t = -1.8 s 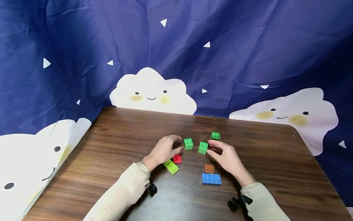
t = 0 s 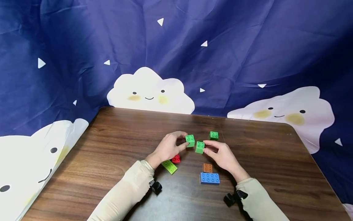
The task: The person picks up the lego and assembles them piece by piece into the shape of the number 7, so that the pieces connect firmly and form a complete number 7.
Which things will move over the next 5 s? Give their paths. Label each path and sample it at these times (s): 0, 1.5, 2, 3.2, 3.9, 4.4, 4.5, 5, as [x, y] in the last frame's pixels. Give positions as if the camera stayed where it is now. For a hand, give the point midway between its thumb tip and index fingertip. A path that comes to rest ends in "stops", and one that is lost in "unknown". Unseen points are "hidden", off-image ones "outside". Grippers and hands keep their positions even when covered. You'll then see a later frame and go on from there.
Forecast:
green square brick: [190, 141] [198, 143] stops
left hand: [193, 140] [200, 142] [201, 142] [201, 142] [201, 143] stops

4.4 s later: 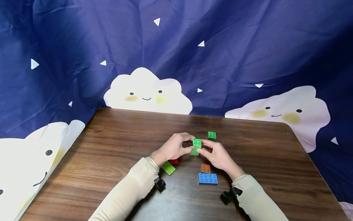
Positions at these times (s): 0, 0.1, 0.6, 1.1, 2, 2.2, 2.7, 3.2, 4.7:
right hand: [201, 145] [201, 146] [201, 146] [202, 146] [211, 144] [213, 142] [218, 139] [220, 135] [217, 134]

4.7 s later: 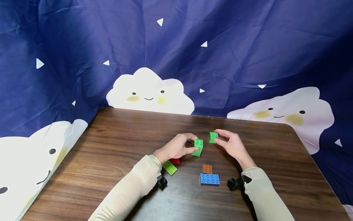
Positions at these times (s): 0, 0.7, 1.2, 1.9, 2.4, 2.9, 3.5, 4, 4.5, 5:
green square brick: [213, 138] [214, 137] [213, 137] [212, 137] [212, 138] [209, 138] [205, 138] [202, 138] stops
right hand: [219, 134] [219, 134] [218, 134] [219, 135] [217, 135] [214, 135] [210, 136] [207, 137] stops

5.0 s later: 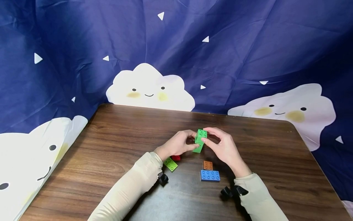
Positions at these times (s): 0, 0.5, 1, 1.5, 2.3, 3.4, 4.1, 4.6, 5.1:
left hand: [203, 143] [203, 143] [203, 142] [203, 143] [203, 143] [192, 144] [180, 149] [174, 154] [171, 160]

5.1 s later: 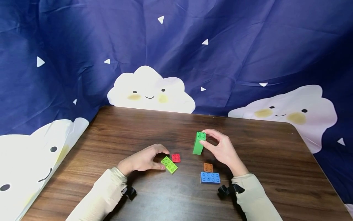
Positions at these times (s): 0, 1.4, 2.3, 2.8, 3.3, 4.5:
lime green long brick: [169, 165] [169, 164] [173, 152] [178, 142] [183, 136] [196, 133]
left hand: [171, 161] [169, 162] [172, 151] [176, 143] [182, 136] [194, 133]

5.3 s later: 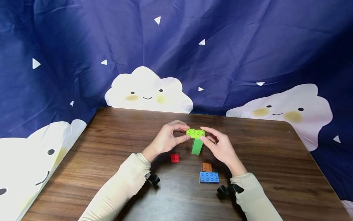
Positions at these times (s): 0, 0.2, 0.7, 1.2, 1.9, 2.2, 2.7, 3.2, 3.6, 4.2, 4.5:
left hand: [194, 133] [194, 133] [194, 133] [194, 134] [190, 135] [186, 137] [184, 139] [181, 143] [178, 147] [177, 155] [178, 158]

